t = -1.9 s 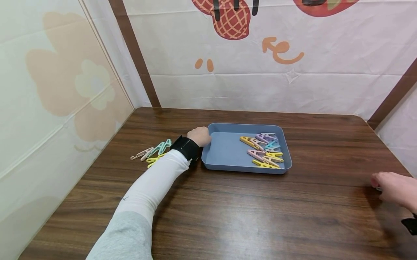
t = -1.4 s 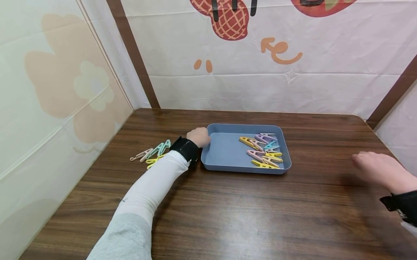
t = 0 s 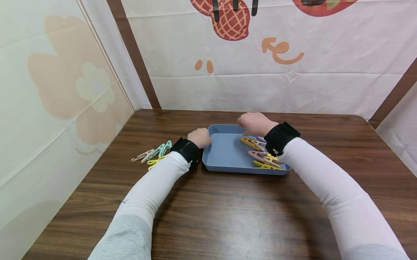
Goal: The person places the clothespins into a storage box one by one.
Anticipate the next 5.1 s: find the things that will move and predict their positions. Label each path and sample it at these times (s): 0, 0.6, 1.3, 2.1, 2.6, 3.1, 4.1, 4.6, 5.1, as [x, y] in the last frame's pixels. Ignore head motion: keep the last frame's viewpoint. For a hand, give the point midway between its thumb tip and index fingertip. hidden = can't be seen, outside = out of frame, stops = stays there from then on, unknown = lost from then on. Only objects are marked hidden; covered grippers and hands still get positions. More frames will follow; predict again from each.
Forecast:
left hand: [199, 140] [199, 141] [199, 140] [199, 140] [199, 140] [199, 140] [192, 139] [194, 144] [196, 129]
right hand: [234, 131] [233, 133] [235, 133] [274, 136] [276, 150] stops

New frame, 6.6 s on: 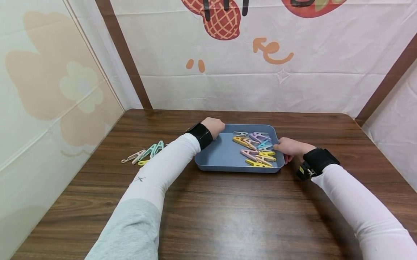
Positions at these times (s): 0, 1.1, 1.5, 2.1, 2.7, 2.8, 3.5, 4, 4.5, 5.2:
white clothespin: hidden [173, 146] [173, 146] [174, 144] [174, 143] [176, 140] [204, 115] [229, 128] [233, 134] [232, 135]
left hand: [209, 132] [172, 130] [162, 142] [161, 143] [161, 143] [163, 140] [191, 119] [213, 130] [219, 134] [218, 132]

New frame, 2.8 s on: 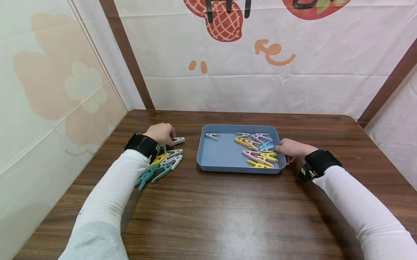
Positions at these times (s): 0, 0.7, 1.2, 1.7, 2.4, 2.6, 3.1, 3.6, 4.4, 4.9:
white clothespin: [178, 140] [206, 116] [231, 129] [235, 135] stops
left hand: [165, 141] [193, 120] [215, 130] [221, 135] [220, 133] [208, 130] [170, 132] [154, 141] [156, 148] [155, 150]

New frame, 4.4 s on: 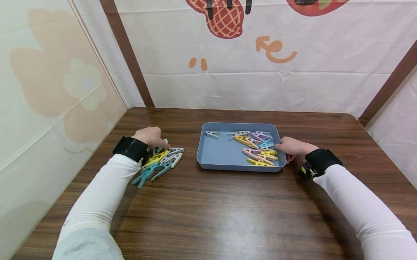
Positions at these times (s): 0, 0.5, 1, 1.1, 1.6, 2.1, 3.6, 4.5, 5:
mint green clothespin: [164, 143] [165, 144] [168, 139] [169, 135] [200, 122] [224, 133] [229, 137] stops
left hand: [155, 146] [154, 148] [156, 145] [157, 142] [188, 127] [210, 134] [216, 137] [200, 118] [167, 132]

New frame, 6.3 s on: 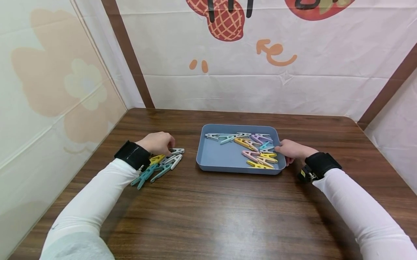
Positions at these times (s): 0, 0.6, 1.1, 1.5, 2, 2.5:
white clothespin: [177, 151] [185, 138] [209, 135] [215, 141] stops
left hand: [163, 152] [171, 140] [193, 136] [200, 140] stops

